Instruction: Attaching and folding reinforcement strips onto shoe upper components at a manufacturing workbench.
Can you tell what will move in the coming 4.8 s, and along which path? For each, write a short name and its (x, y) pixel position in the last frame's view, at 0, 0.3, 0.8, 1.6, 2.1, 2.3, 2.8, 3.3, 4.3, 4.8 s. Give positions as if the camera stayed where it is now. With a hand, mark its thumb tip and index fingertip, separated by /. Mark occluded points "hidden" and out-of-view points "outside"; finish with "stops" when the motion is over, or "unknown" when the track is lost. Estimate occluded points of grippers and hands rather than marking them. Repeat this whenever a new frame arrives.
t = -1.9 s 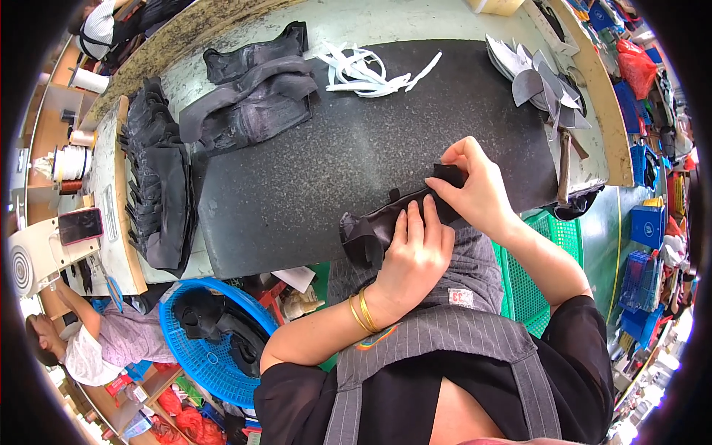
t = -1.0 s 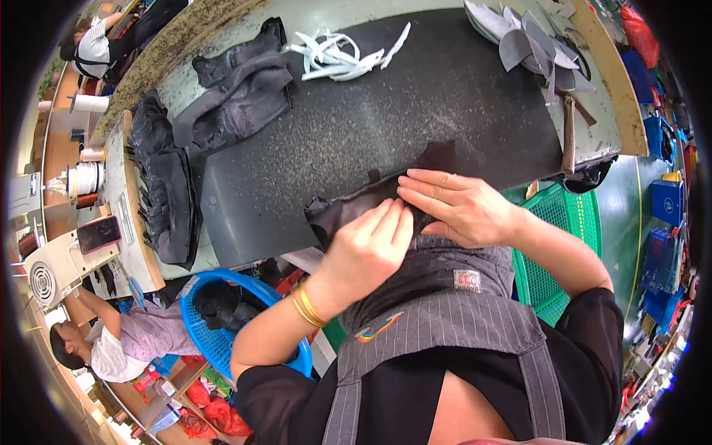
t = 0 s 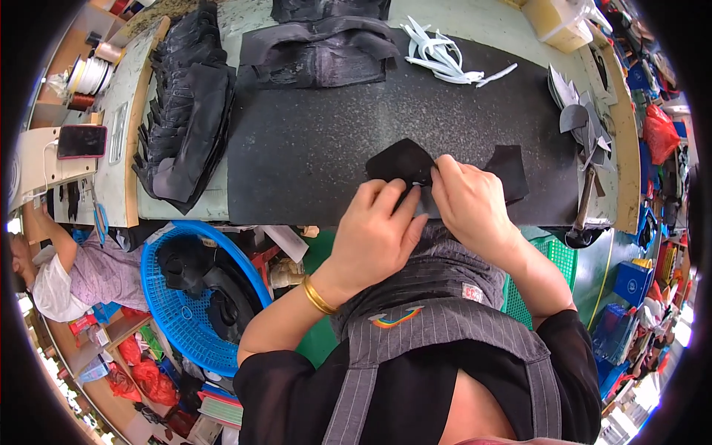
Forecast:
black shoe upper piece: (439, 187) (444, 191) (435, 199) (442, 197) (447, 195) (447, 197) (442, 198) (445, 199) (201, 124) (201, 124)
black shoe upper piece: (318, 51) (318, 51) (318, 51) (318, 51) (318, 51) (318, 51) (318, 51) (318, 51) (348, 45) outside
left hand: (416, 216)/(416, 189) (405, 207)/(401, 190) (401, 171)/(387, 178) (404, 214)/(411, 172) (402, 232)/(418, 206) (434, 232)/(438, 209) (425, 228)/(433, 214) (429, 232)/(441, 217) (336, 45)/(324, 31) (233, 6)/(228, 0)
right hand: (430, 178)/(442, 182) (427, 203)/(432, 198) (417, 221)/(415, 201) (411, 228)/(410, 191) (456, 235)/(446, 210) (457, 228)/(452, 209) (463, 241)/(457, 223) (476, 246)/(467, 222) (344, 102)/(349, 66) (343, 120)/(351, 72)

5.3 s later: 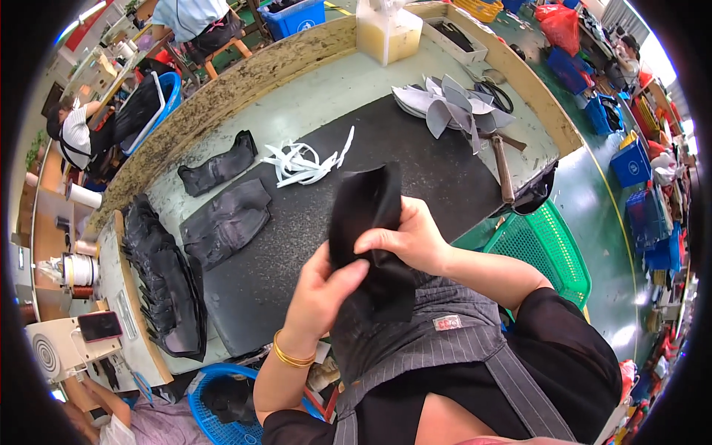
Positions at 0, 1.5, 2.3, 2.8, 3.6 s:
black shoe upper piece: (373, 239) (338, 250) stops
grey half-moon reinforcement piece: hidden (402, 154) (360, 310) (371, 327) (362, 319)
left hand: (352, 265)/(347, 235) (391, 172)/(389, 158) (332, 312)/(331, 307) (355, 337)/(359, 333) (338, 327)/(339, 328)
right hand: (353, 241)/(351, 224) (439, 180)/(419, 136) (392, 308)/(381, 313) (375, 320)/(359, 314) (455, 256)/(459, 260)

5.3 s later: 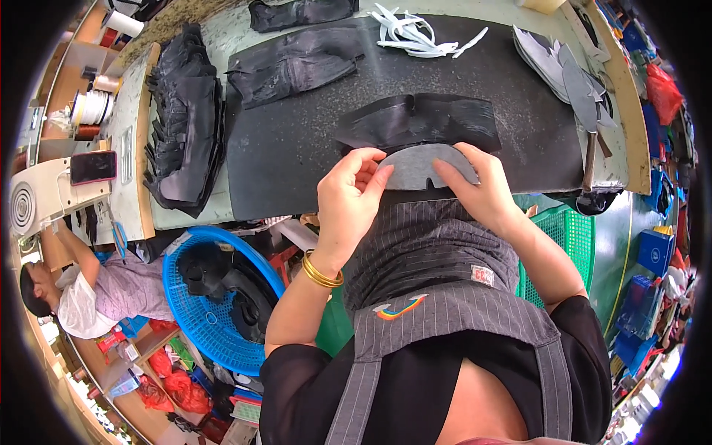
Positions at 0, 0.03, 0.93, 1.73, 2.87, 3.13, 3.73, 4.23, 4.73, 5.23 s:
grey half-moon reinforcement piece: (427, 166) (427, 165) (417, 139) (446, 160) (446, 177) stops
white reinforcement strip: hidden hidden hidden hidden hidden hidden (438, 30) (447, 20) (445, 33) (406, 22)
short white strip: (472, 42) (472, 42) (472, 42) (472, 42) (455, 53) (478, 51) hidden hidden (485, 34) (485, 34)
small white strip scrap: hidden hidden hidden hidden hidden hidden hidden hidden (439, 49) (423, 68)
left hand: (387, 168)/(379, 156) (386, 169)/(379, 156) (413, 175)/(422, 129) (420, 194)/(432, 159) (448, 90)/(447, 74) (415, 50)/(423, 38) (410, 54)/(412, 40) (451, 29)/(446, 28) (450, 45)/(448, 45) (381, 29)/(389, 18)
right hand: (433, 163)/(447, 161) (432, 164)/(447, 161) (432, 180)/(430, 143) (456, 193)/(444, 170) (468, 60)/(462, 48) (482, 55)/(481, 49) (453, 28)/(455, 29) (465, 36)/(461, 31) (464, 44)/(461, 40) (491, 51)/(476, 52)

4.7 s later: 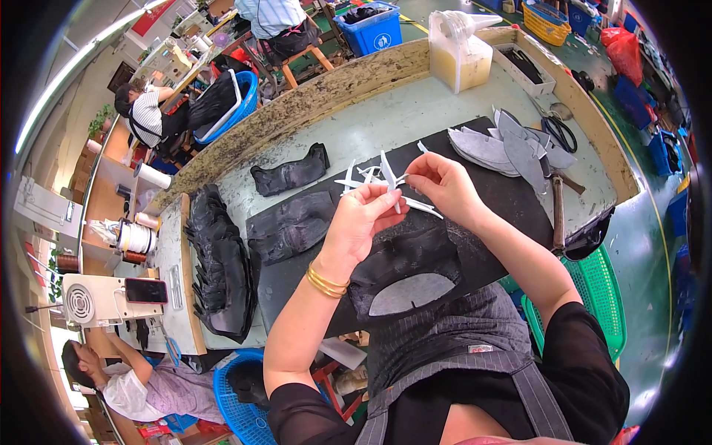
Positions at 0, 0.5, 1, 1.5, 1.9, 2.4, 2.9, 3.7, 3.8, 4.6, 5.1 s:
black shoe upper piece: (404, 269) (404, 269) (404, 269) (404, 269) (404, 269) (404, 269) (404, 269) (404, 269) (404, 269) (399, 280) (404, 300)
white reinforcement strip: (389, 178) (349, 193) (356, 216) (431, 272) (424, 287) (419, 297) (421, 292) (418, 288) (420, 286) (423, 282) hidden
small white strip scrap: (403, 178) (393, 201) (384, 225) (424, 116) stops
left hand: (392, 191)/(394, 189) (333, 208)/(338, 194) (331, 249)/(336, 224) (411, 310)/(410, 291) (410, 327)/(411, 308) (413, 331)/(414, 314) (427, 336)/(416, 314) (447, 324)/(423, 287) (447, 323)/(424, 285) (434, 314)/(422, 282) (400, 282)/(398, 263)
right hand: (407, 180)/(405, 176) (426, 179)/(418, 183) (382, 202)/(380, 193) (424, 286)/(411, 277) (418, 293)/(414, 286) (415, 301)/(419, 295) (437, 290)/(434, 284) (443, 277)/(443, 270) (444, 277)/(445, 267) (446, 268)/(453, 259) (430, 294)/(427, 285)

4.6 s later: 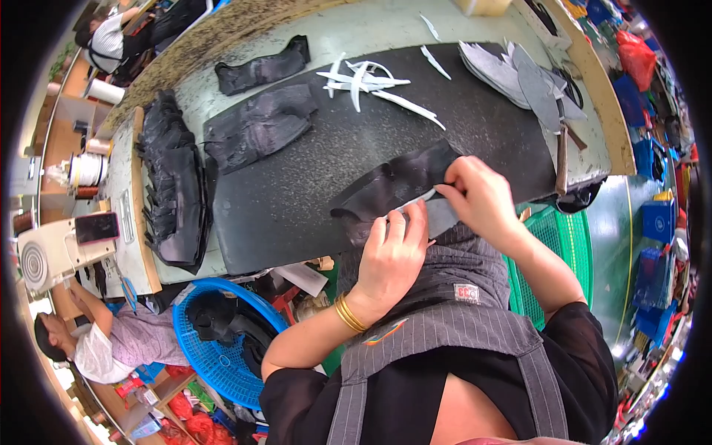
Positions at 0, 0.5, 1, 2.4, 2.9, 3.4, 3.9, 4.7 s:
black shoe upper piece: (398, 191) (408, 216) (407, 213) (415, 217) (416, 212) (419, 219) (416, 213) (423, 213)
left hand: (423, 240)/(414, 200) (393, 197)/(395, 172) (389, 225)/(392, 207) (450, 236)/(434, 219) (431, 204)/(422, 204) (435, 240)/(438, 223) (445, 243)/(442, 230) (438, 235)/(451, 198)
right hand: (443, 188)/(453, 179) (423, 216)/(423, 204) (432, 234)/(417, 205) (463, 197)/(481, 197) (443, 228)/(440, 210) (465, 193)/(471, 206) (449, 198)/(460, 189) (472, 191)/(481, 175)

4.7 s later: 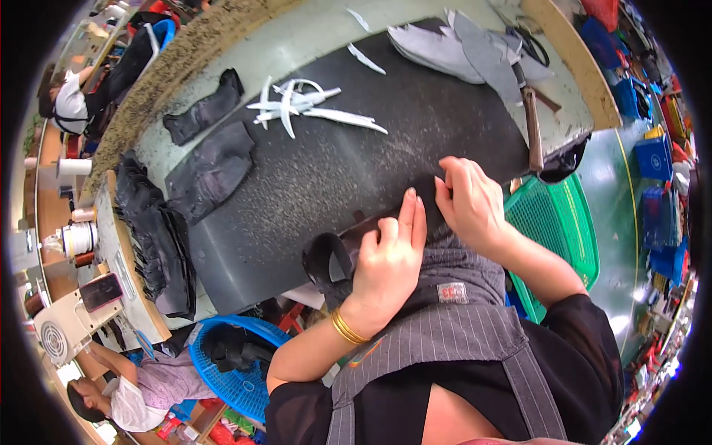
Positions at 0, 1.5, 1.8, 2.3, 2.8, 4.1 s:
black shoe upper piece: (373, 234) (361, 222) (365, 223) (363, 222) (362, 224) (350, 213)
left hand: (407, 243)/(413, 202) (330, 251)/(323, 234) (307, 223)/(315, 231) (318, 217)/(314, 229) (321, 228)/(313, 225) (332, 248)/(334, 229)
right hand: (434, 189)/(441, 171) (356, 250)/(344, 232) (360, 255)/(344, 236) (357, 254)/(334, 226) (357, 258)/(336, 231) (341, 245)/(346, 234)

